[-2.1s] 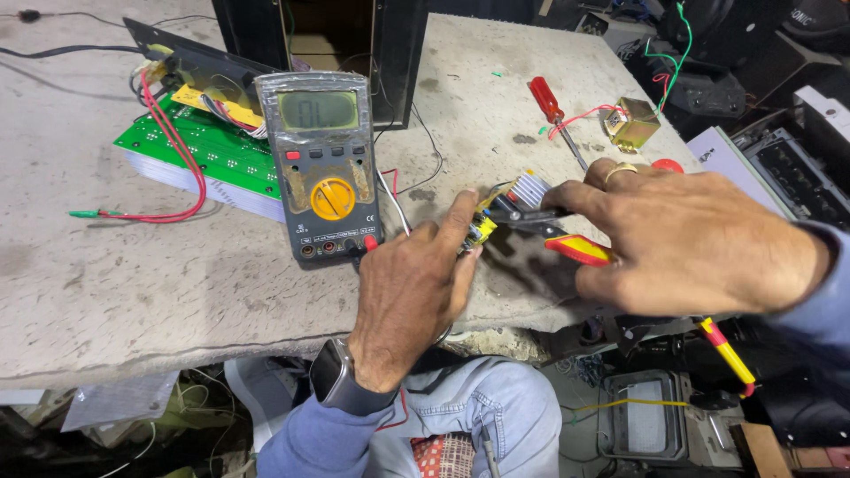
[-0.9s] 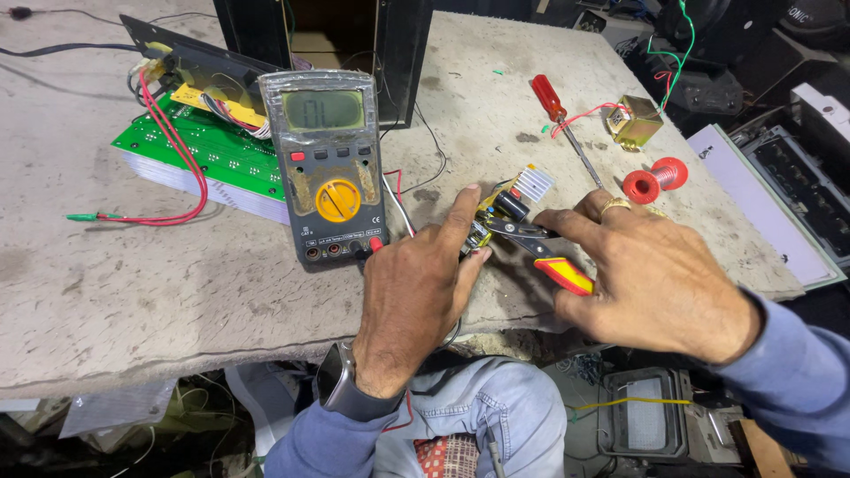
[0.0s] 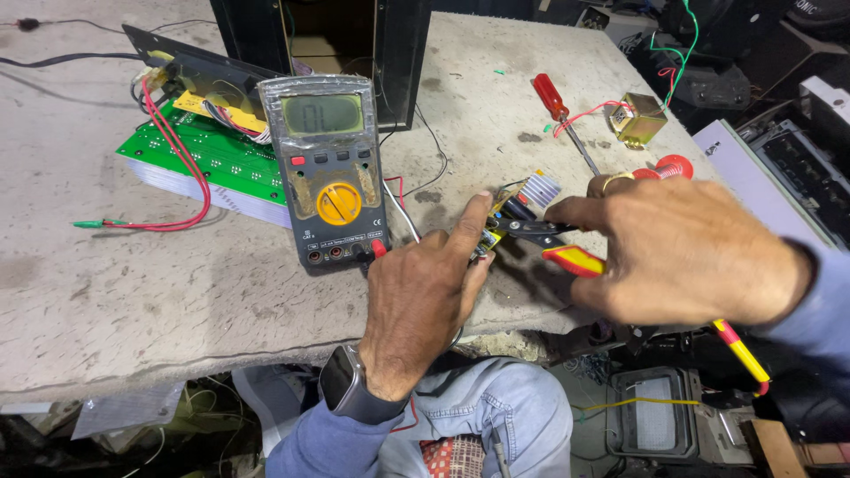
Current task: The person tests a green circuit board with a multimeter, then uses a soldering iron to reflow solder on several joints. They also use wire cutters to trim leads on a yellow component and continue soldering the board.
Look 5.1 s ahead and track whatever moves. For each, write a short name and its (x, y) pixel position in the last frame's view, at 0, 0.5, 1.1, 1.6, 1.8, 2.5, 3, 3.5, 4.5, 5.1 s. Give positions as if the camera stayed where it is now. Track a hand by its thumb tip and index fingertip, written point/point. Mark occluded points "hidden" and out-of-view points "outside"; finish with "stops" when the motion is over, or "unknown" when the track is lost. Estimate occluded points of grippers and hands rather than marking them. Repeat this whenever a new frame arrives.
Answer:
red and yellow wire cutters: (552, 244) (552, 228) (525, 269) (534, 269) (537, 270) (537, 277) (541, 279) (704, 266) (531, 266) (547, 274)
left hand: (489, 265)/(479, 190) (490, 262)/(467, 186) (491, 261)/(462, 186) (491, 265)/(477, 197) (495, 267)/(480, 197) (500, 265)/(488, 195) (496, 266)/(489, 189) (486, 247)/(458, 165) (490, 259)/(459, 204) (488, 266)/(466, 209)
right hand: (563, 286)/(560, 215) (564, 267)/(571, 195) (536, 318)/(532, 231) (541, 316)/(540, 234) (536, 317)/(541, 231) (535, 328)/(540, 245) (538, 333)/(542, 250) (672, 336)/(691, 243) (543, 317)/(546, 227) (556, 330)/(543, 269)

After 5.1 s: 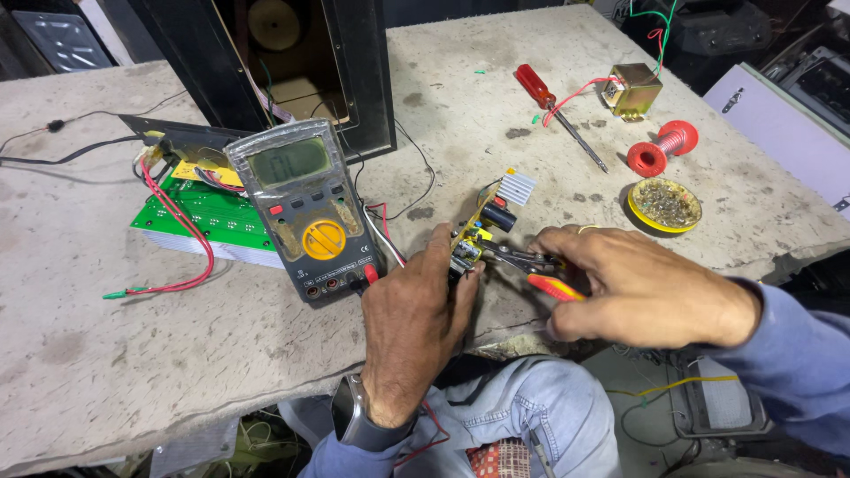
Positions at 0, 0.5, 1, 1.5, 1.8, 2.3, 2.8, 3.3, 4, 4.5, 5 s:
small green circuit board with heatsink: (486, 223) (505, 237) (514, 296) (490, 295) (487, 294) (487, 296) (492, 301) (504, 307) (508, 300) (506, 302) (518, 301)
red and yellow wire cutters: (538, 271) (560, 313) (531, 404) (636, 169) (565, 178) (547, 182) stops
left hand: (476, 273)/(444, 223) (457, 297)/(469, 242) (490, 363)/(478, 291) (487, 356)/(461, 305) (490, 344)/(455, 305) (484, 338)/(453, 308) (469, 343)/(459, 314) (490, 389)/(457, 366) (488, 352)/(499, 340) (483, 348)/(496, 340) (488, 347)/(505, 341)
right hand: (552, 326)/(537, 265) (574, 375)/(538, 306) (540, 462)/(515, 378) (619, 226)/(643, 151) (546, 181)/(552, 136) (536, 316)/(523, 248) (542, 338)/(478, 232) (539, 354)/(498, 258) (535, 354)/(497, 254) (533, 367)/(497, 251) (799, 296)/(724, 299)

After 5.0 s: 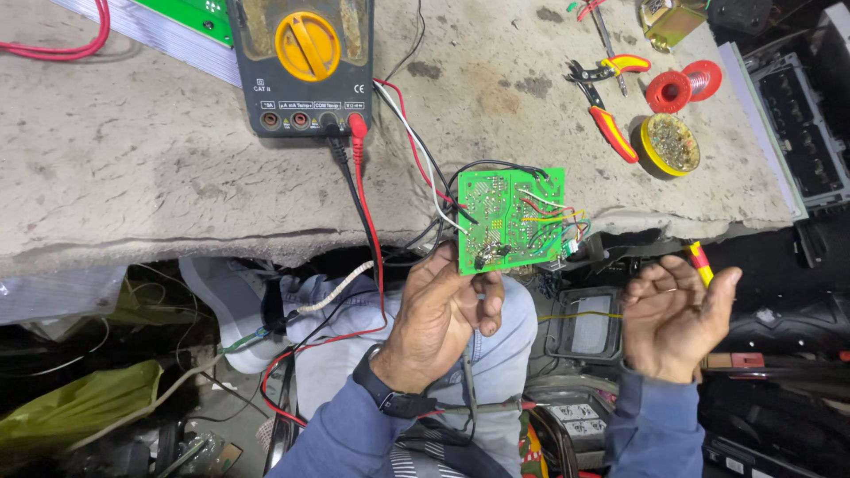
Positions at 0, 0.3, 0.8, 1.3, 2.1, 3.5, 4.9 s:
small green circuit board with heatsink: (511, 219) (513, 217) (509, 213) (508, 217) (510, 214) (505, 224) (524, 231)
yellow and red soldering iron: (699, 260) (700, 254) (821, 364) (697, 339) (681, 322) (690, 313) (723, 294)
left hand: (464, 260)/(482, 258) (471, 259)/(483, 249) (467, 259)/(480, 249) (464, 259)/(477, 252) (463, 255)/(477, 248) (441, 319)/(416, 200) (472, 296)/(484, 151)
right hand: (745, 282)/(674, 269) (744, 262)/(707, 262) (848, 384)/(821, 366) (743, 339)/(729, 330) (719, 317)/(716, 320) (725, 312)/(702, 319) (742, 301)/(712, 289)

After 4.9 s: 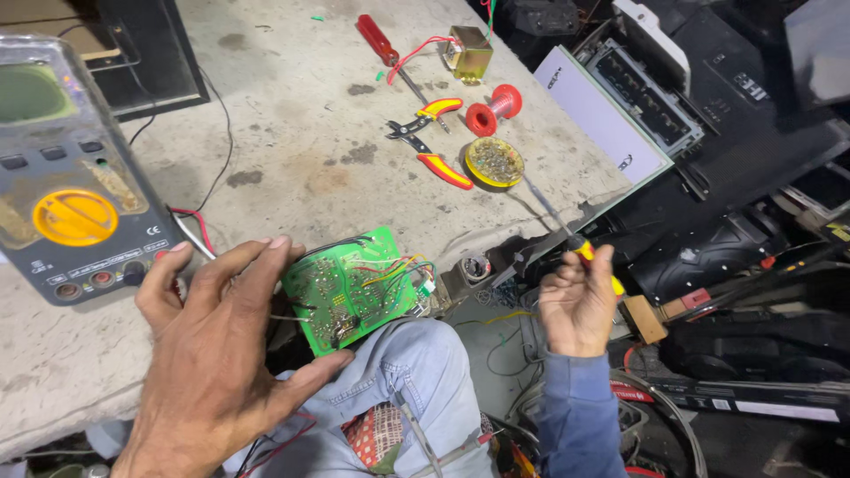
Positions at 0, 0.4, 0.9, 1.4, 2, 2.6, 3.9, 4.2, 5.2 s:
small green circuit board with heatsink: (352, 289) (325, 299) (324, 299) (324, 299) (317, 297) (355, 246) (356, 225) (322, 240) (314, 240)
yellow and red soldering iron: (586, 254) (632, 245) (600, 225) (594, 224) (619, 235) (567, 234) (506, 212) (492, 213) (449, 206)
left hand: (342, 360)/(277, 243) (338, 360)/(251, 253) (334, 366)/(272, 252) (337, 365)/(274, 254) (338, 359)/(259, 249) (337, 242)/(283, 242) (295, 230)/(281, 213) (307, 300)/(306, 267) (306, 318)/(225, 192)
right hand: (614, 249)/(589, 248) (667, 255)/(630, 269) (636, 228)/(603, 245) (626, 224)/(595, 238) (649, 250)/(623, 244) (597, 264)/(584, 226) (445, 254)/(519, 203) (425, 259)/(507, 205) (362, 260)/(459, 202)

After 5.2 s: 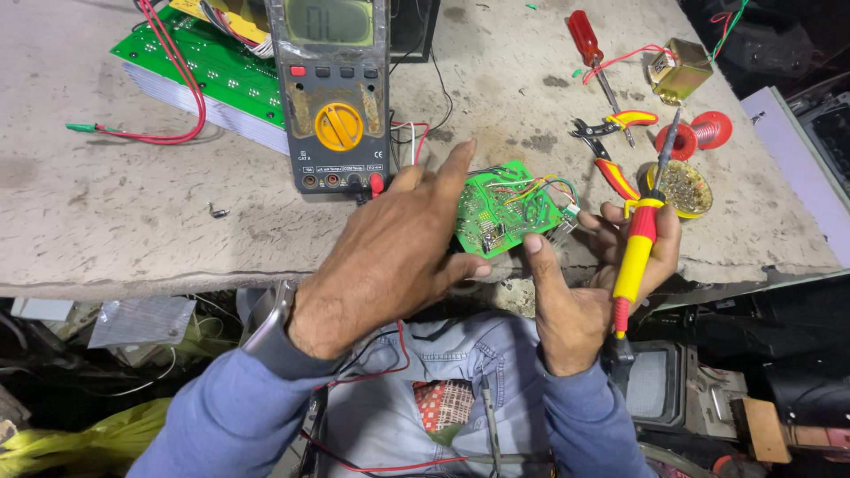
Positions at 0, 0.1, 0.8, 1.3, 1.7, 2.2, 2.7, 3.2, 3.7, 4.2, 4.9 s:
small green circuit board with heatsink: (505, 208) (504, 208) (485, 222) (474, 224) (471, 226) (474, 226) stops
yellow and red soldering iron: (645, 220) (644, 220) (628, 213) (624, 210) (624, 209) (625, 209) (683, 244) (670, 387) (674, 384) (667, 382) (653, 382)
left hand: (475, 272)/(459, 142) (477, 274)/(463, 133) (490, 231)/(481, 148) (481, 230)/(470, 142) (479, 232)/(464, 148) (473, 239)/(457, 157) (468, 243)/(472, 167) (476, 235)/(475, 164) (473, 226)/(496, 166) (471, 222)/(498, 170) (475, 234)/(497, 167)
right hand: (531, 242)/(658, 220) (530, 242)/(659, 220) (516, 244)/(645, 206) (512, 241)/(637, 202) (514, 239)/(637, 202) (512, 242)/(638, 204) (602, 267)/(705, 249) (687, 404)/(690, 376) (688, 397)/(692, 376) (683, 393)/(688, 385) (658, 390)/(670, 363)

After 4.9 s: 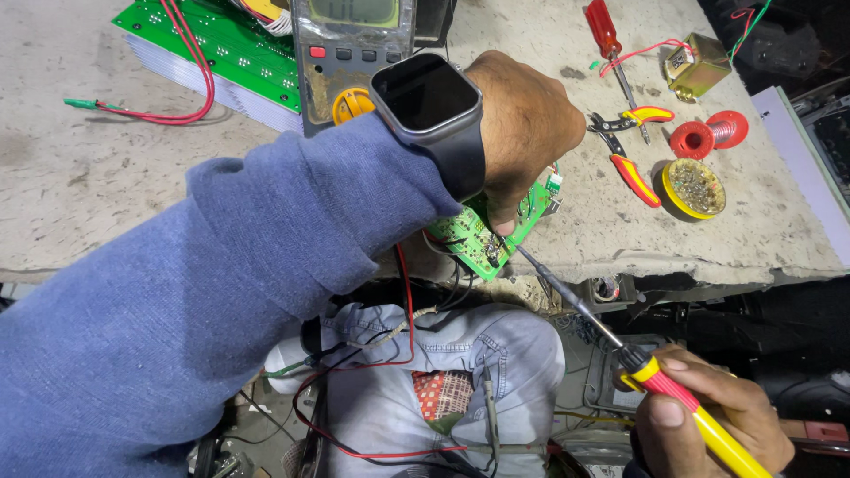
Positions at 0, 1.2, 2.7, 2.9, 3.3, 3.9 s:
yellow and red soldering iron: (660, 382) (636, 370) (700, 393) (704, 393) (749, 327) (606, 181)
left hand: (487, 227)/(513, 159) (488, 234)/(514, 170) (486, 232)/(517, 158) (484, 231)/(513, 156) (482, 224)/(507, 166) (495, 193)/(546, 71)
right hand: (666, 391)/(679, 365) (628, 367)/(651, 347) (713, 404)/(704, 373) (715, 406)/(698, 381) (773, 367)/(789, 324) (520, 245)/(614, 169)

